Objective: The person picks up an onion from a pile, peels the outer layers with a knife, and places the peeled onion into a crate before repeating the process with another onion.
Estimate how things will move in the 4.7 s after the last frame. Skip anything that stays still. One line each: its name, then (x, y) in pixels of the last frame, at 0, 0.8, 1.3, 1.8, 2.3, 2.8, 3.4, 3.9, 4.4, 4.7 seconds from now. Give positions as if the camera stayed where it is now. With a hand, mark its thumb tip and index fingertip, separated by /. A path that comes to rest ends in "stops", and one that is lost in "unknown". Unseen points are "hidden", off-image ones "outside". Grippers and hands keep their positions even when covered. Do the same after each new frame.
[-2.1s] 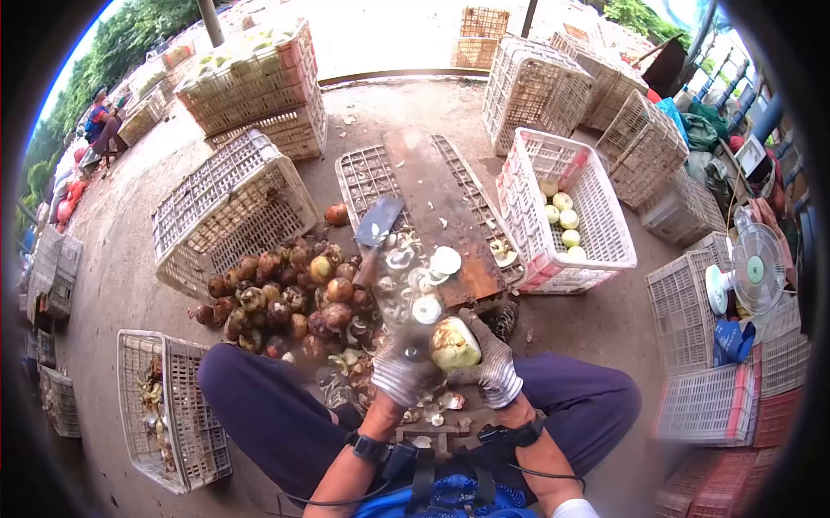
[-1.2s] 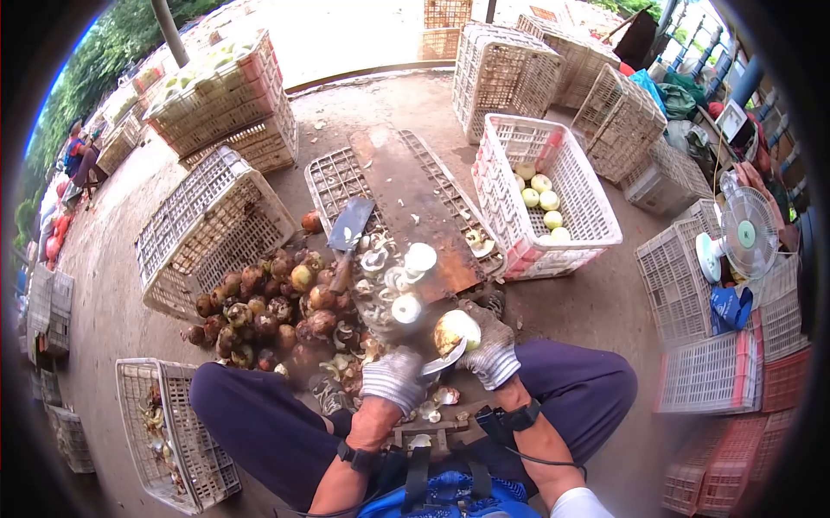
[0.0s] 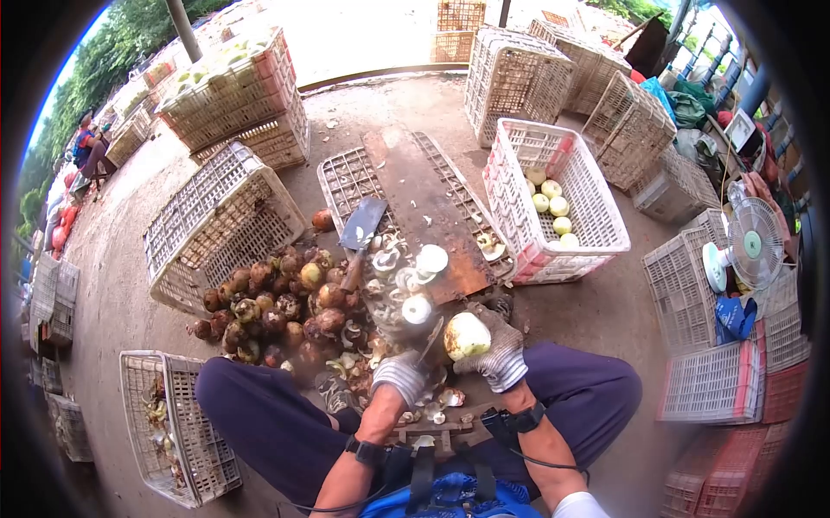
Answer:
pale onion: (467, 337) (467, 334) (466, 336) (465, 335) (470, 335) (467, 331) (469, 335) (493, 319) stops
curved peeling knife: (431, 342) (452, 355) (457, 354) (451, 351) (444, 344) (460, 348) (437, 339) (419, 330) (392, 324) (391, 334)
left hand: (439, 368)/(426, 368) (444, 372)/(435, 367) (444, 372)/(442, 368) (442, 369)/(434, 365) (435, 369)/(435, 363) (441, 371)/(440, 362) (431, 371)/(426, 365) (427, 355)/(417, 352) (412, 344)/(415, 345) (407, 360)/(405, 358)
right hand: (449, 370)/(470, 308) (457, 364)/(469, 310) (452, 366)/(467, 314) (460, 360)/(468, 313) (480, 352)/(468, 317) (470, 351)/(467, 313) (477, 355)/(466, 312) (512, 332)/(500, 306) stops

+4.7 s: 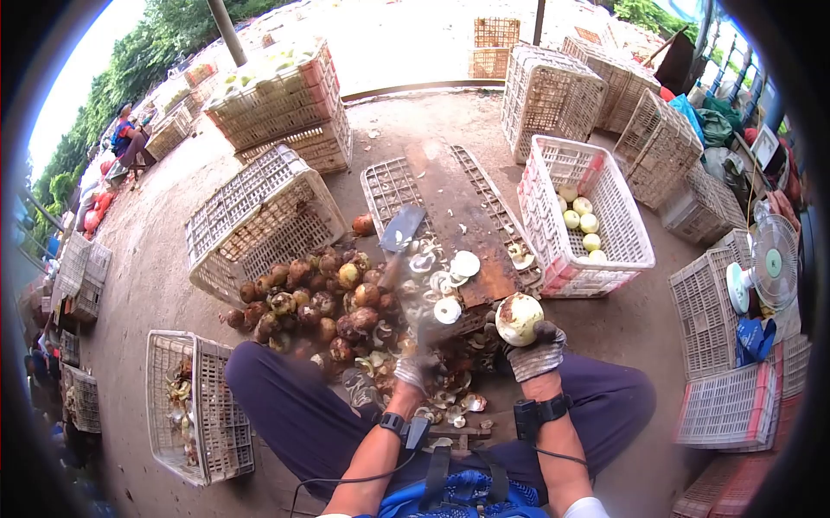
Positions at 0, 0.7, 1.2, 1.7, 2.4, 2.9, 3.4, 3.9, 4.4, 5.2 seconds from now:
pale onion: (519, 319) (505, 321) (494, 331) (492, 332) (493, 335) (487, 349) (479, 365) (486, 354) (486, 352) (492, 345)
curved peeling knife: (421, 332) (442, 331) (481, 345) (481, 343) (470, 344) (457, 346) (454, 334) (471, 358) (473, 357) (466, 346)
left hand: (435, 358)/(433, 356) (443, 352)/(435, 345) (473, 361)/(464, 352) (463, 359)/(463, 348) (467, 359)/(450, 351) (449, 356)/(446, 349) (445, 359)/(443, 346) (454, 364)/(445, 360) (445, 361)/(445, 360) (453, 357)/(445, 356)
right hand: (534, 327)/(526, 305) (510, 343)/(503, 319) (488, 356)/(488, 329) (485, 353)/(484, 326) (487, 356)/(484, 328) (481, 356)/(479, 337) (482, 373)/(481, 362) (490, 373)/(480, 336) (498, 373)/(476, 329) (502, 381)/(489, 319)

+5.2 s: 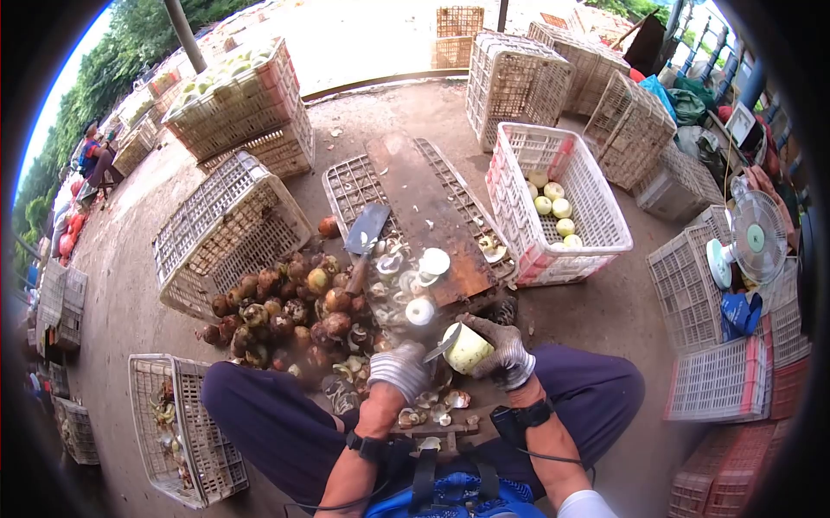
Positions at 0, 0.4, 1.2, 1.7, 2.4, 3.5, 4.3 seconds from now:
curved peeling knife: (441, 348) (449, 351) (424, 337) (423, 343) (404, 337) (424, 358) (447, 352)
left hand: (429, 361)/(420, 361) (443, 367)/(427, 365) (413, 359)/(407, 359) (405, 364)/(395, 365) (379, 355)/(376, 351) (437, 383)/(423, 370) (441, 374)/(427, 368)
right hand: (480, 385)/(461, 321) (485, 386)/(457, 319) (456, 385)/(455, 319) (453, 375)/(466, 311) (460, 400)/(458, 318) (492, 338)/(457, 328) (465, 356)/(460, 334)

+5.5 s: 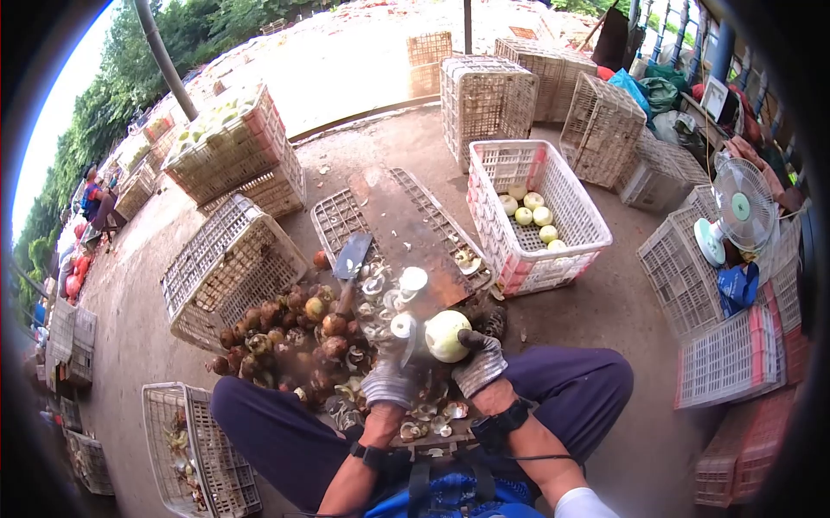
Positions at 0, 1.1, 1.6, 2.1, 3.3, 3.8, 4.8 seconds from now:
pale onion: (447, 335) (447, 331) (453, 332) (450, 334) (441, 348) stops
curved peeling knife: (410, 346) (434, 351) (415, 351) (419, 351) (405, 343) (411, 356) (417, 354)
left hand: (428, 365)/(410, 353) (427, 364)/(424, 352) (423, 368)/(415, 356) (417, 365)/(410, 363) (382, 350)/(375, 348) (383, 367)/(380, 362) (396, 372)/(395, 368)
right hand: (444, 350)/(441, 328) (441, 357)/(448, 315) (455, 349)/(453, 314) (440, 347)/(450, 315) (431, 352)/(440, 337) (427, 357)/(443, 334) (424, 383)/(432, 333)

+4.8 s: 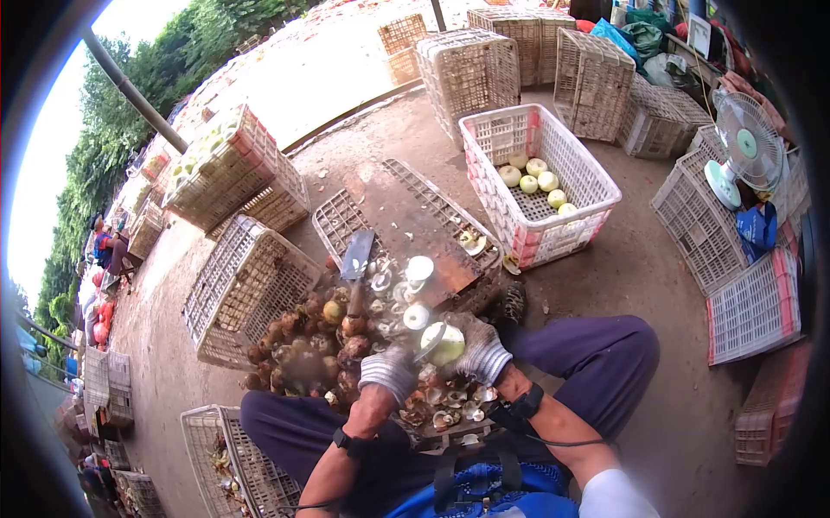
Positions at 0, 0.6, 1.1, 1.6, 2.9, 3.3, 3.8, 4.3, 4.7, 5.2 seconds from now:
pale onion: (442, 343) (442, 341) (442, 338) (444, 341) (439, 347) (473, 314) (478, 312) (469, 312) (468, 309) (434, 354)
curved peeling knife: (429, 346) (431, 345) (408, 336) (430, 345) (391, 340) (400, 334) (409, 326) (403, 350) (392, 367) (377, 334)
left hand: (410, 366)/(409, 363) (410, 364)/(408, 367) (396, 361)/(392, 358) (412, 367)/(406, 367) (381, 369)/(382, 364) (412, 353)/(414, 351) (432, 343)/(435, 347) (424, 367)/(423, 363) (428, 388)/(427, 384) (405, 360)/(408, 340)
right hand: (433, 377)/(437, 324) (433, 353)/(442, 319) (435, 355)/(445, 314) (437, 352)/(445, 317) (436, 376)/(437, 319) (467, 352)/(476, 292) (472, 348)/(481, 289) (470, 351)/(474, 296) (459, 356)/(468, 305) (425, 370)/(429, 344)

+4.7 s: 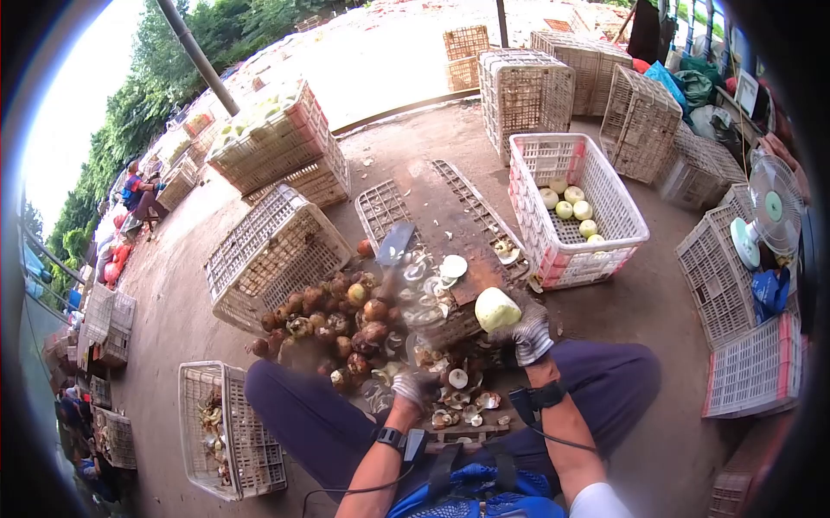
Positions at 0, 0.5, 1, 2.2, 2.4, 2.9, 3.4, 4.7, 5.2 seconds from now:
pale onion: (497, 310) (462, 343) (453, 340) (496, 312) (511, 302) (485, 321) (488, 327) hidden hidden
curved peeling knife: (411, 354) (409, 316) (405, 315) (401, 307) (411, 305) (432, 300) (376, 292) (399, 326) (418, 332)
left hand: (441, 381)/(441, 377) (432, 345)/(437, 328) (436, 356)/(432, 347) (426, 331)/(430, 331) (437, 332)/(437, 332) (464, 326)/(458, 321) (411, 319)/(403, 313) (404, 351)/(400, 341) (410, 355)/(411, 352)
right hand: (481, 351)/(497, 307) (451, 356)/(458, 333) (443, 372)/(457, 313) (504, 311)/(495, 301) (517, 306)/(507, 295) (504, 317)/(480, 311) (479, 334)/(480, 316) (457, 271)/(464, 250) (444, 322)/(446, 316)

